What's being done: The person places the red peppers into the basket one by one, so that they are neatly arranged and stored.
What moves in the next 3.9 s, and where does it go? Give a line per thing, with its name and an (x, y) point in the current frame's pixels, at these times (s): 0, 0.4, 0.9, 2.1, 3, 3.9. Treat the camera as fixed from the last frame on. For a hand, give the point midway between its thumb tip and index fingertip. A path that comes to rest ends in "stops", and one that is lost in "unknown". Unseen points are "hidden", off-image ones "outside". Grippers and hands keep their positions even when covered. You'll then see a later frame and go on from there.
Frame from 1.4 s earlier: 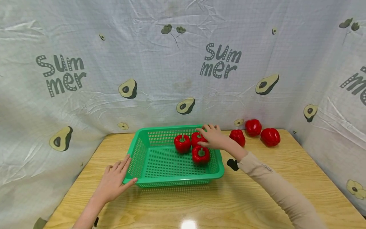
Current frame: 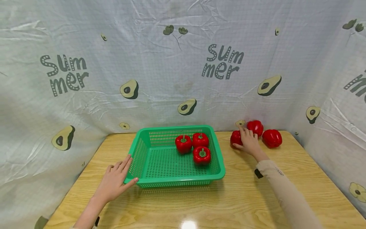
red bell pepper: (238, 139) (238, 140) (238, 140) (236, 138) (231, 134) (214, 134)
right hand: (233, 135) (235, 137) (236, 139) (232, 138) (227, 135) (206, 134)

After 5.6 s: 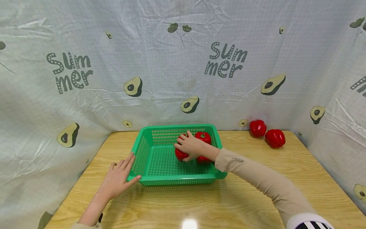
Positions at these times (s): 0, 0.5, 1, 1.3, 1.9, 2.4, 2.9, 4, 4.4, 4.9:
right hand: (176, 153) (179, 156) (180, 159) (179, 159) (179, 159) (179, 154) (191, 149) (244, 139) (262, 133) (270, 131)

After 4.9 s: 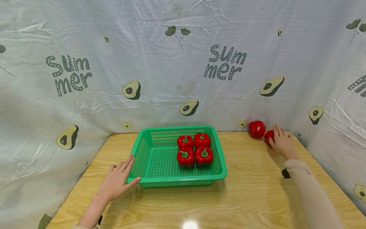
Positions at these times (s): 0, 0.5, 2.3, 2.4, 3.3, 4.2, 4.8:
red bell pepper: (273, 139) (273, 138) (275, 144) (274, 144) (258, 141) (229, 138) (205, 138)
right hand: (269, 132) (267, 135) (271, 143) (270, 144) (253, 141) (224, 137) (199, 138)

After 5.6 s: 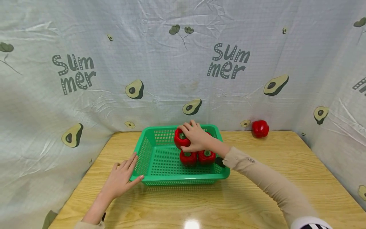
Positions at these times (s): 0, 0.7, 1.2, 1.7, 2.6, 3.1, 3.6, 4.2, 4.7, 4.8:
red bell pepper: (183, 138) (171, 138) (171, 141) (172, 143) stops
right hand: (177, 138) (163, 138) (163, 142) (164, 146) (165, 143) (168, 139) (183, 134) (213, 130) (235, 129) (240, 128)

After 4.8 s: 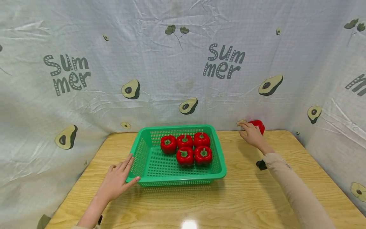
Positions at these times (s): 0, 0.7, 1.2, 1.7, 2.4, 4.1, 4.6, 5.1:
red bell pepper: (257, 127) (255, 127) (256, 130) (258, 133) (252, 133) (246, 135) (239, 135) (230, 137)
right hand: (236, 128) (250, 126) (257, 127) (259, 130) (248, 132) (239, 133) (231, 136) (222, 139)

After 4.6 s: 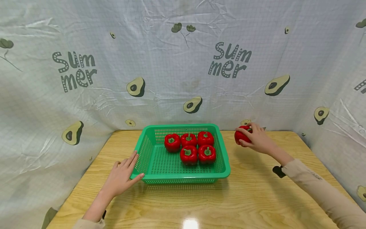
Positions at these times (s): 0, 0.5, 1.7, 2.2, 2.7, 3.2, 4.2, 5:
red bell pepper: (244, 135) (235, 137) (192, 142) (177, 147) (171, 150) (170, 152) (169, 156) hidden
right hand: (236, 136) (227, 138) (184, 147) (169, 149) (162, 151) (161, 153) (161, 160) unknown

